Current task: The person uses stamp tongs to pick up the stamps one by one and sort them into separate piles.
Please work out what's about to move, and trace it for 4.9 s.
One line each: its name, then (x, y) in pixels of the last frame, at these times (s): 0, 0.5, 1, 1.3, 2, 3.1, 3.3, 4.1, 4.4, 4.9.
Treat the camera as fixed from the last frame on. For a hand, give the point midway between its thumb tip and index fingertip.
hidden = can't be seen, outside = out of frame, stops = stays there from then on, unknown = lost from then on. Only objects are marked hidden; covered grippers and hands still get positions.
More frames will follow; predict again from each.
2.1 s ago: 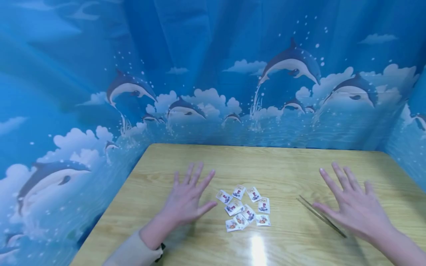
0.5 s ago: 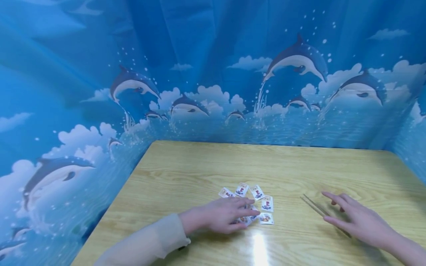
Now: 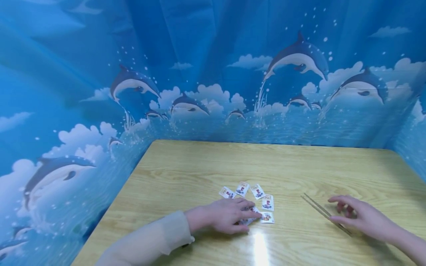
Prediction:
metal stamp tongs: (327, 215) (327, 215) (327, 215) (327, 214) (323, 210) (316, 201) (312, 204) (299, 213) (296, 213) (295, 211)
right hand: (330, 209) (326, 212) (320, 213) (320, 213) (322, 213) (318, 204) (315, 208) (299, 215) (296, 215) (295, 214)

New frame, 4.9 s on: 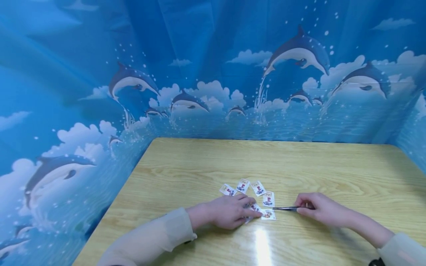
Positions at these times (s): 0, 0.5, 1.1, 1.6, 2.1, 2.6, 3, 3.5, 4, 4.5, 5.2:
metal stamp tongs: (296, 208) (294, 212) (299, 215) (296, 215) (295, 213) (295, 210) (303, 203) (318, 181) (325, 171) (330, 167) (330, 167)
white stamp with orange cartoon: (268, 215) (268, 215) (268, 216) (268, 216) (269, 217) (268, 216) (277, 208) (291, 184) (299, 178) (305, 174) (306, 173)
right hand: (295, 211) (295, 213) (298, 217) (297, 216) (295, 214) (297, 211) (305, 203) (320, 182) (326, 170) (332, 165) (332, 166)

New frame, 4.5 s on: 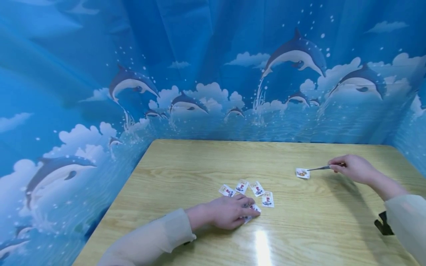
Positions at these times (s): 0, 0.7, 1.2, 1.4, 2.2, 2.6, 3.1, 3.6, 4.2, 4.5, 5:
metal stamp tongs: (328, 167) (327, 168) (325, 166) (325, 165) (324, 170) (313, 185) (285, 212) (276, 224) (273, 220) stops
right hand: (330, 166) (329, 166) (327, 165) (327, 164) (324, 171) (314, 187) (285, 214) (276, 226) stops

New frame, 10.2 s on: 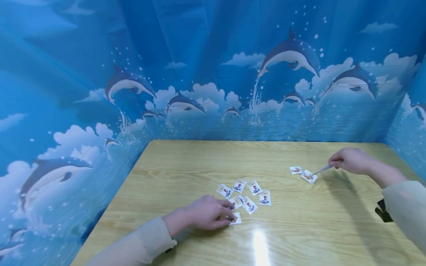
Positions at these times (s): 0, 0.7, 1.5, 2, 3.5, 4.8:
metal stamp tongs: hidden (326, 166) (334, 182) (331, 189) (333, 181) (286, 200)

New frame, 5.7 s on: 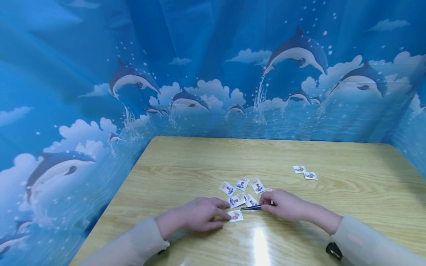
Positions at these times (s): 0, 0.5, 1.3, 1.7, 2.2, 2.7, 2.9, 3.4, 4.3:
white stamp with orange cartoon: (236, 216) (236, 216) (235, 216) (235, 216) (235, 218) (236, 218) (236, 219) (236, 219) (244, 214)

